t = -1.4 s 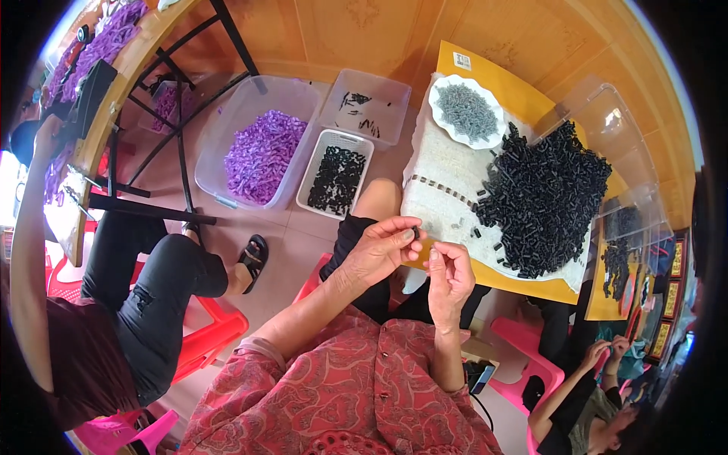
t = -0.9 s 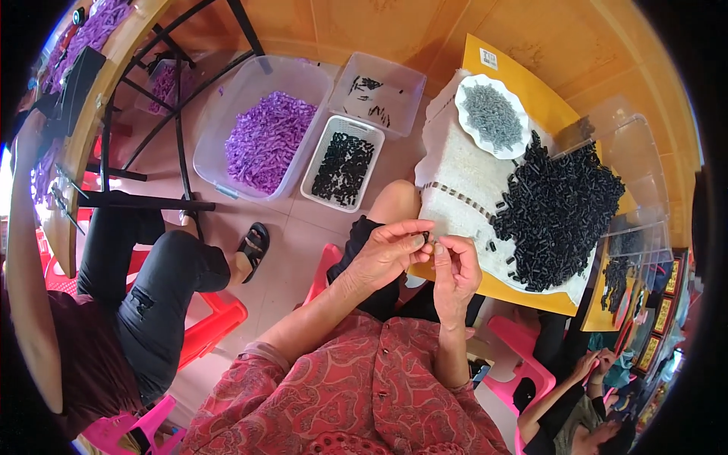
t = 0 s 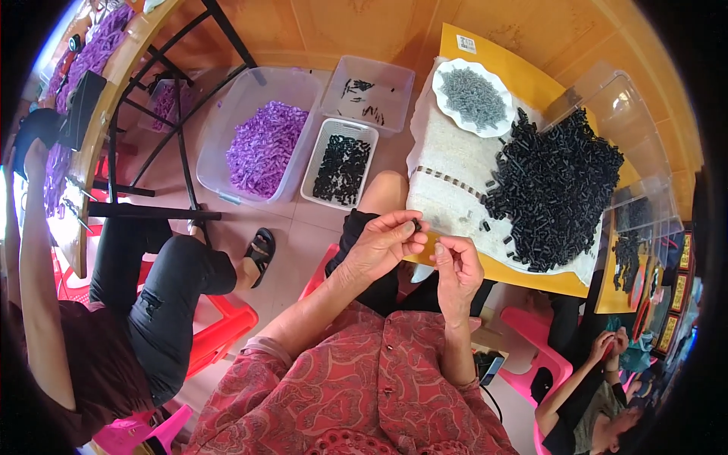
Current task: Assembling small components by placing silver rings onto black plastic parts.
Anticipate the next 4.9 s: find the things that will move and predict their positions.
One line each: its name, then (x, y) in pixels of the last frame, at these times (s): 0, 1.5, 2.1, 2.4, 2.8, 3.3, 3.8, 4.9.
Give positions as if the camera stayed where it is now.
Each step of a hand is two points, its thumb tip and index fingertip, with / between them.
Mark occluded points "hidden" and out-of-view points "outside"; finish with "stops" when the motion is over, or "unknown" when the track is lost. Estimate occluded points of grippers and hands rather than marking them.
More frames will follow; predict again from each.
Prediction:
small black plastic part: (416, 224) (428, 245) (426, 254) (426, 248) (425, 244) (426, 240) (424, 236) (415, 223)
left hand: (407, 225)/(418, 214) (420, 245)/(430, 238) (420, 255)/(429, 248) (418, 248)/(426, 243) (418, 245)/(427, 240) (419, 244)/(428, 233) (415, 237)/(425, 230) (406, 223)/(417, 213)
right hand: (440, 247)/(442, 242) (433, 251)/(439, 243) (433, 257)/(440, 254) (434, 254)/(436, 255) (476, 239)/(479, 239) (505, 220)/(508, 213) (505, 221)/(507, 220) (435, 247)/(438, 237)

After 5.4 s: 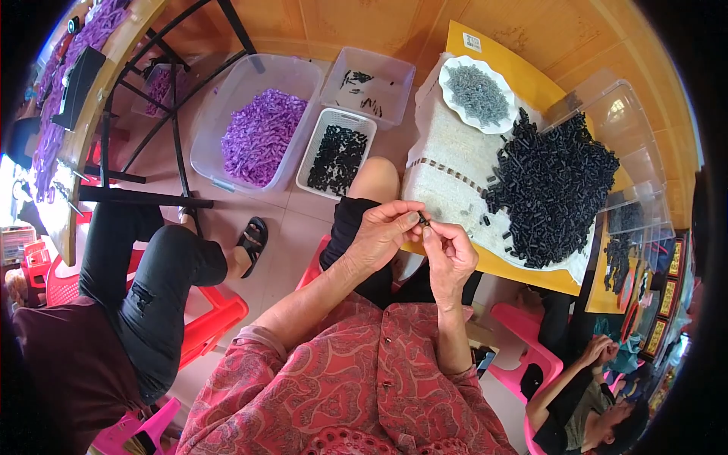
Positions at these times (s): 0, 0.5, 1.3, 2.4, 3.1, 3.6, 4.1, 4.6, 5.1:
small black plastic part: (421, 217) (422, 218) (420, 221) (429, 230) hidden hidden hidden hidden hidden
small black plastic part: (486, 220) (486, 220) (486, 220) (486, 220) (486, 220) (486, 220) (482, 221) (432, 235) (424, 227)
left hand: (411, 218)/(421, 206) (411, 217)/(421, 207) (413, 218)/(422, 207) (423, 242)/(433, 218) (344, 167)/(349, 161) (384, 191)/(391, 181) (414, 222)/(420, 213) (421, 233)/(429, 227) (414, 224)/(423, 221)
right hand: (427, 233)/(431, 227) (425, 231)/(430, 228) (423, 233)/(435, 225) (427, 237)/(438, 227) (418, 240)/(424, 226) (472, 236)/(475, 232) (481, 232)/(485, 226) (434, 243)/(439, 239) (496, 216)/(501, 210)

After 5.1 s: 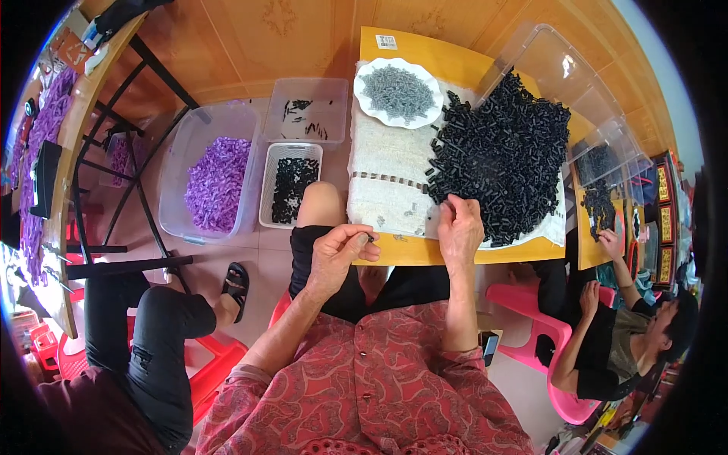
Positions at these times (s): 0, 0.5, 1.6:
right hand: (447, 206)/(451, 199) (447, 206)/(451, 200) (405, 225)/(410, 221)

